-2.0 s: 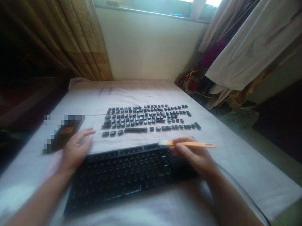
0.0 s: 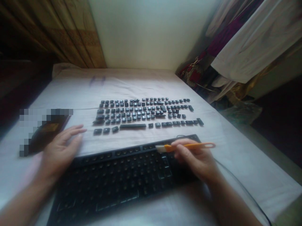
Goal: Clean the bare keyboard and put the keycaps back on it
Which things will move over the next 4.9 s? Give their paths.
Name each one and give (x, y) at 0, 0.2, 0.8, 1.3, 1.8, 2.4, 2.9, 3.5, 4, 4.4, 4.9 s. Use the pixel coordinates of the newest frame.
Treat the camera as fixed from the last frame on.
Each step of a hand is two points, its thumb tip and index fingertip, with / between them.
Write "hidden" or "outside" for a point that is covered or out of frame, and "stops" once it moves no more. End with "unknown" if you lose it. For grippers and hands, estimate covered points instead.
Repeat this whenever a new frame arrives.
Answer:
small orange-handled brush: (185, 147) (181, 149) (188, 159) (185, 163) (183, 165) (184, 163) (188, 161) (182, 164) (181, 165) (177, 166) (178, 167)
right hand: (176, 146)/(170, 147) (174, 149)/(168, 150) (179, 163)/(175, 166) (177, 167)/(174, 171) (177, 170)/(173, 172) (178, 168)/(174, 171) (182, 166)/(177, 169) (176, 167)/(172, 170) (175, 168)/(172, 169) (170, 172)/(168, 173) (176, 171)/(169, 172)

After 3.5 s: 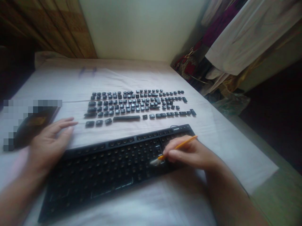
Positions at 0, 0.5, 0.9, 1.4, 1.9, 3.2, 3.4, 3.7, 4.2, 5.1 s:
small orange-handled brush: (174, 150) (173, 151) (169, 153) (170, 152) (167, 154) (167, 156) (164, 158) (166, 156) (165, 158) (165, 160)
left hand: (72, 129)/(75, 125) (73, 129)/(78, 125) (74, 130)/(79, 126) (74, 130)/(79, 126) (75, 130)/(79, 125) stops
right hand: (168, 154)/(164, 157) (166, 154)/(164, 156) (162, 158)/(161, 159) (167, 156)/(161, 158) (163, 159)/(158, 161) (163, 158)/(158, 162) (161, 160)/(156, 163) (162, 160)/(156, 164) (160, 161)/(156, 165) (161, 163)/(156, 166)

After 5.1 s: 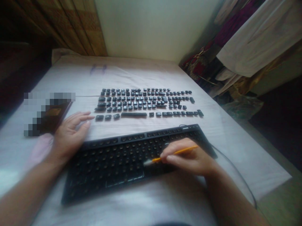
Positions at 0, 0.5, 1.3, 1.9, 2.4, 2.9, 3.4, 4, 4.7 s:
small orange-handled brush: (171, 155) (172, 155) (170, 156) (163, 155) (166, 148) (172, 167) (165, 166) stops
left hand: (88, 122)/(92, 119) (89, 122)/(92, 119) (89, 122)/(93, 118) (88, 121)/(93, 118) (84, 121)/(90, 117) (81, 127)/(88, 123) stops
right hand: (167, 158)/(162, 160) (167, 159)/(162, 162) (166, 158)/(160, 161) (156, 159)/(153, 162) (159, 146)/(157, 151) (162, 162)/(156, 170) (157, 163)/(150, 169) stops

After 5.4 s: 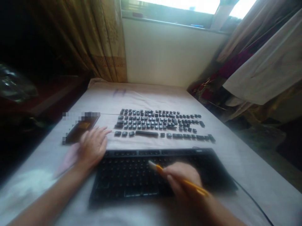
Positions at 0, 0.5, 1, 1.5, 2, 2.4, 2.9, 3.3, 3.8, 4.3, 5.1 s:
small orange-handled brush: (177, 178) (170, 178) (175, 181) (170, 178) (169, 181) (168, 178) (168, 182) (163, 182) stops
right hand: (170, 175)/(163, 177) (162, 175)/(155, 175) (166, 176)/(162, 183) (164, 176)/(157, 178) (162, 176)/(156, 183) (163, 177)/(154, 175) (162, 180)/(154, 183) (158, 180)/(150, 183) (158, 182)/(150, 182) (157, 181)/(150, 185) (159, 181)/(152, 184)

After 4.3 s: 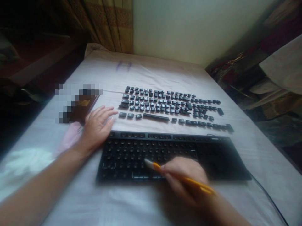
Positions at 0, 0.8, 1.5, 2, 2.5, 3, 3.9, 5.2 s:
small orange-handled brush: (178, 176) (180, 178) (178, 178) (174, 181) (174, 188) (173, 185) (163, 187) (157, 176)
right hand: (171, 172)/(163, 176) (173, 173)/(165, 176) (168, 173)/(161, 174) (163, 176)/(158, 177) (160, 188)/(157, 182) (160, 185)/(157, 182) (150, 189)/(148, 184) (150, 172)/(143, 171)

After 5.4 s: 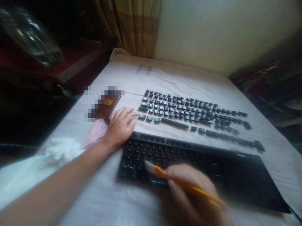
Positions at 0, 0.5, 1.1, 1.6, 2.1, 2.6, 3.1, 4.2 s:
small orange-handled brush: (182, 184) (180, 183) (179, 184) (178, 185) (183, 185) (180, 187) (180, 194) (173, 191)
right hand: (174, 180)/(167, 178) (172, 178)/(166, 181) (171, 176)/(162, 177) (171, 178)/(165, 183) (178, 181)/(170, 181) (175, 182)/(167, 180) (174, 186)/(167, 190) (168, 185)/(160, 188)

